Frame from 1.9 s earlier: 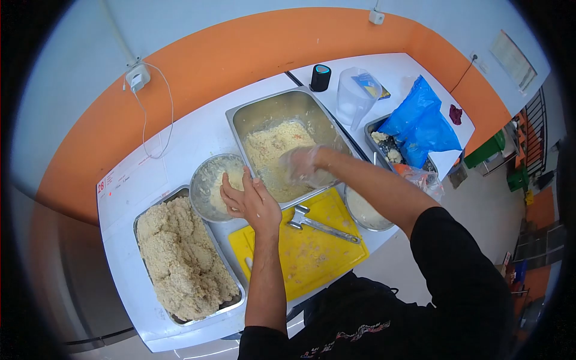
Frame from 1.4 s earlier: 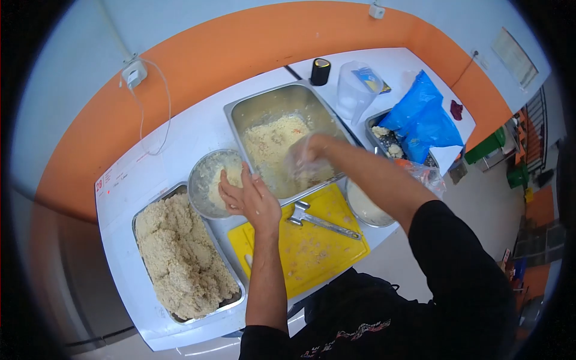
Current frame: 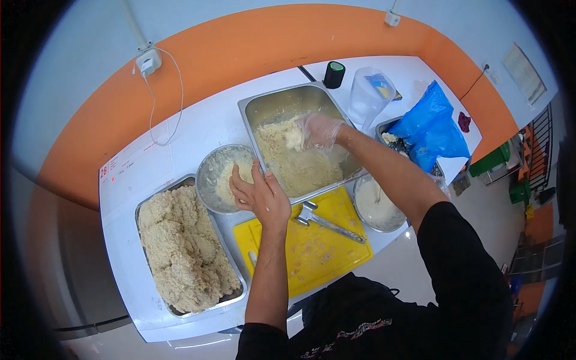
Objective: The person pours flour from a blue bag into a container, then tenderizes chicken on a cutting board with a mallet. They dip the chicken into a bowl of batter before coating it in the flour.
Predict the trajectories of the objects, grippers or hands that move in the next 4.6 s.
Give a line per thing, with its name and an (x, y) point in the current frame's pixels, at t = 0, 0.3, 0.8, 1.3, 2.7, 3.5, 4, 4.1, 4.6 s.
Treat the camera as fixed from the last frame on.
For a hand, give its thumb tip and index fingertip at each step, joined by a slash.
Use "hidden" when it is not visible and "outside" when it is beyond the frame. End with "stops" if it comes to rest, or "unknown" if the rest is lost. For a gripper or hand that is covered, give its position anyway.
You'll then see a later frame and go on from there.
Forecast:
breaded chicken cutlet: (300, 164) (299, 158) (294, 161) (291, 156) (286, 157) (309, 125) (297, 124) (293, 126) (263, 108)
left hand: (267, 173)/(257, 160) (267, 172)/(257, 160) (266, 173)/(258, 161) (267, 173)/(257, 161) (266, 173)/(257, 161) (272, 205)/(258, 187) (204, 328)/(191, 322) (189, 328)/(179, 325) (184, 321)/(174, 318)
right hand: (306, 147)/(302, 134) (327, 160)/(320, 153) (315, 166)/(309, 163) (298, 184)/(302, 181) (295, 165)/(292, 157) (309, 125)/(302, 117) (291, 125)/(286, 117) (284, 126)/(278, 119) (234, 124)/(231, 107)

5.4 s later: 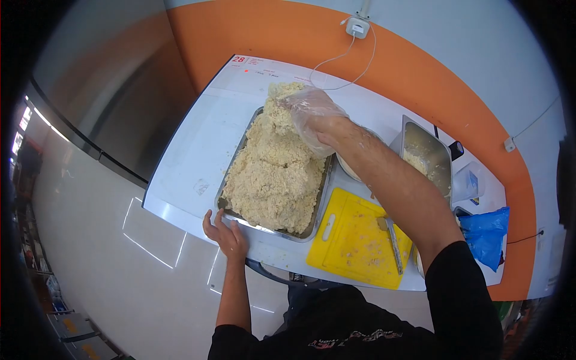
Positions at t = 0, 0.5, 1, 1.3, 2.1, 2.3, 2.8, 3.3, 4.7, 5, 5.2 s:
breaded chicken cutlet: (284, 110) (290, 136) stops
left hand: (232, 218)/(221, 210) (234, 219)/(223, 209) (235, 218)/(223, 208) (236, 219)/(221, 209) (243, 221)/(225, 209) (242, 219)/(222, 209) (234, 220)/(219, 210) (232, 218)/(217, 211) (207, 180)/(204, 166) (223, 146)/(222, 135) (209, 133)/(218, 127)
right hand: (295, 106)/(294, 108) (303, 133)/(307, 138) (311, 118)/(312, 120) (325, 102)/(318, 110) (396, 187)/(396, 179) (411, 184)/(414, 180) (416, 128)/(408, 128) (261, 144)/(254, 137) (304, 131)/(299, 126) (350, 134)/(346, 125) (358, 129)/(348, 115)

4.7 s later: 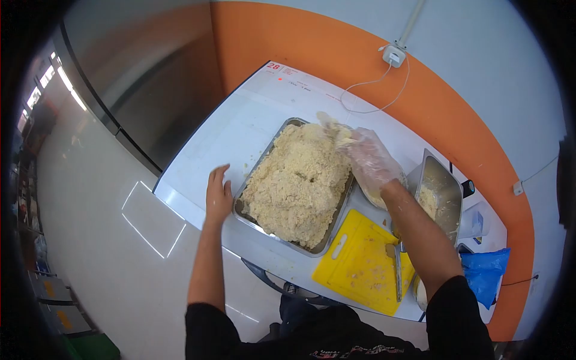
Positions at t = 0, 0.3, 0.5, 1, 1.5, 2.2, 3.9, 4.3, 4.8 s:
black plastic stool: hidden hidden hidden hidden hidden hidden (258, 346) (260, 356) (264, 357)
left hand: (229, 179)/(229, 165) (250, 149)/(251, 138) (239, 133)/(248, 129) (385, 222)/(388, 207) (363, 268)/(359, 255) (422, 291)/(419, 282) (234, 344)/(232, 351) (260, 340)/(273, 343) (271, 347)/(266, 350)
right hand: (341, 150)/(336, 144) (381, 159)/(378, 151) (392, 157)/(384, 142) (410, 152)/(381, 140) (514, 267)/(510, 255) (470, 282)/(469, 280) (473, 287)/(477, 284) (488, 282)/(492, 277) (491, 268)/(489, 266)

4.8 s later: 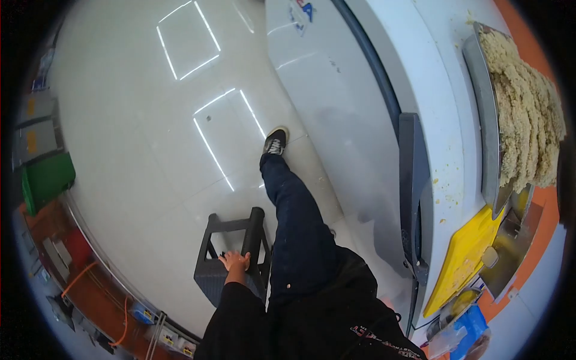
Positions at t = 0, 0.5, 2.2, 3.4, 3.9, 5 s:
metal meat mallet: (477, 270) (477, 270) (477, 270) (464, 278) (490, 268) hidden
black plastic stool: (230, 259) (236, 235) hidden hidden hidden hidden
left hand: (248, 250)/(237, 249) (266, 221)/(269, 228) unknown

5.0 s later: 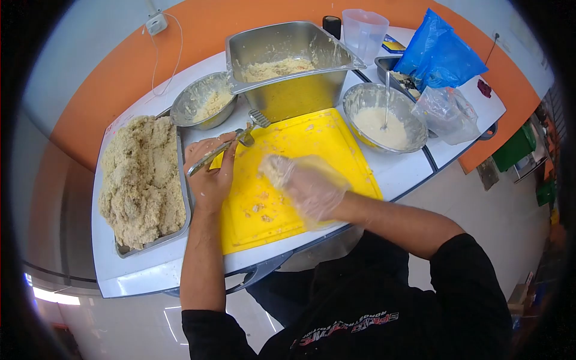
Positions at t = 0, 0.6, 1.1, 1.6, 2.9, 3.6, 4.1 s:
metal meat mallet: hidden (219, 142) (218, 141) (212, 142) (200, 142) (203, 136) (202, 135)
right hand: (284, 178)/(272, 168) (260, 184)/(264, 143) (272, 159)/(266, 150) (279, 181)/(266, 170) (234, 122)/(237, 122) (276, 142)/(267, 136) (242, 121)/(242, 119)

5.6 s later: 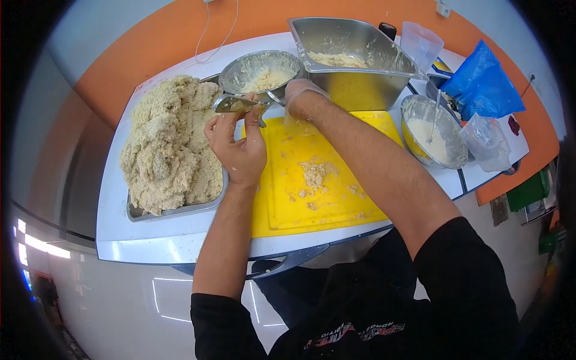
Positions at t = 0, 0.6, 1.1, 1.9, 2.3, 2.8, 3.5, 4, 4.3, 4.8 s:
clump of breading and chicken scraps: (314, 175) (314, 175) (314, 175) (301, 183) (345, 172) (366, 183) (477, 70) hidden hidden hidden
right hand: (292, 105)/(296, 97) (321, 124)/(315, 122) (342, 127)/(341, 136) (295, 194)/(285, 163) (351, 182)/(345, 171) (376, 193)/(361, 185) (473, 70)/(473, 71) (469, 79)/(471, 83) (481, 70)/(481, 79) (496, 140)/(496, 138)

